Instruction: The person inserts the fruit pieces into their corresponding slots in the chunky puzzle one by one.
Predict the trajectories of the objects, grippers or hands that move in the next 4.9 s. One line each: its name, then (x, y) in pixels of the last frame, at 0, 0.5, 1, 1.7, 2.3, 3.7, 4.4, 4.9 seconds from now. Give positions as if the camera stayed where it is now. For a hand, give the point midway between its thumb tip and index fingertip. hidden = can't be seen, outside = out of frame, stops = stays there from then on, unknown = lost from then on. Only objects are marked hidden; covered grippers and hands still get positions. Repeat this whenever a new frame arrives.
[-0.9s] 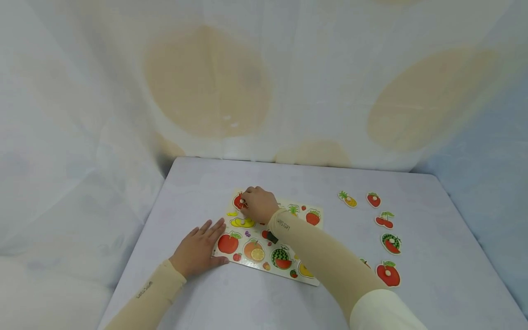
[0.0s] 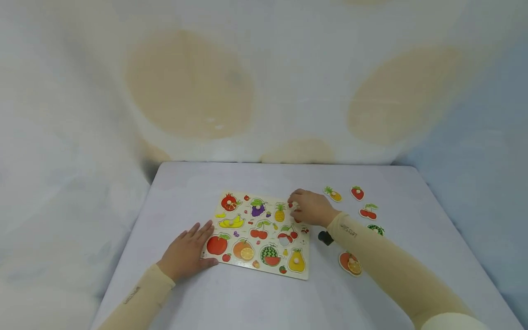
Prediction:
yellow pineapple puzzle piece: (334, 194) (334, 194) (334, 194) (330, 195) (330, 195) (335, 206) (317, 209) (283, 209)
right hand: (291, 210) (338, 214) (337, 201) (334, 197) (330, 197) (335, 208) (316, 214) (285, 211)

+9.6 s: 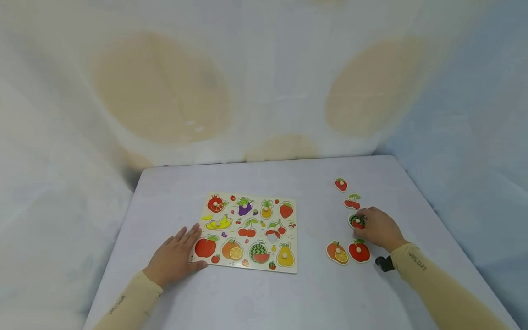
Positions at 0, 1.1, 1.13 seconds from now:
watermelon puzzle piece: (358, 221) (303, 225) (298, 228)
right hand: (357, 225) (304, 230) (304, 230)

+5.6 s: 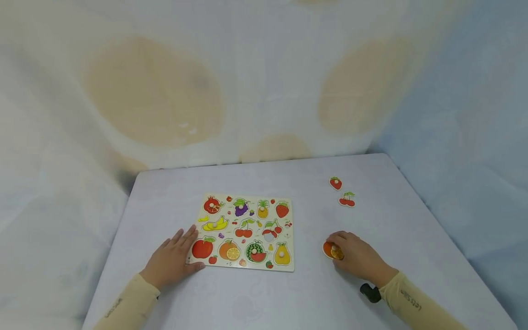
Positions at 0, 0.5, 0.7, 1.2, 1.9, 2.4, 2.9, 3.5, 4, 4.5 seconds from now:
orange fruit puzzle piece: (333, 250) (332, 249) (332, 249) (332, 249) (331, 248) (330, 246) (323, 243) (270, 238) (231, 245) (229, 249)
right hand: (332, 252) (331, 251) (332, 252) (332, 250) (331, 249) (329, 248) (322, 245) (269, 242) (232, 249) (228, 253)

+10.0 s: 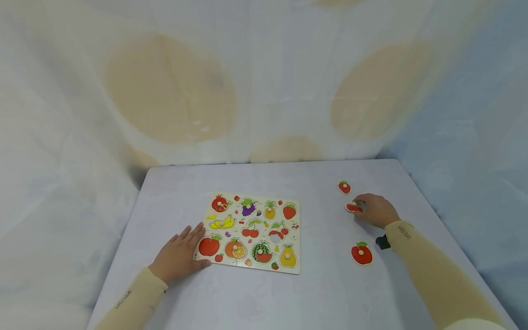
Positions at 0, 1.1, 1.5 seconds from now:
red cherries puzzle piece: (354, 207) (274, 216) (255, 225)
right hand: (355, 208) (274, 219) (256, 227)

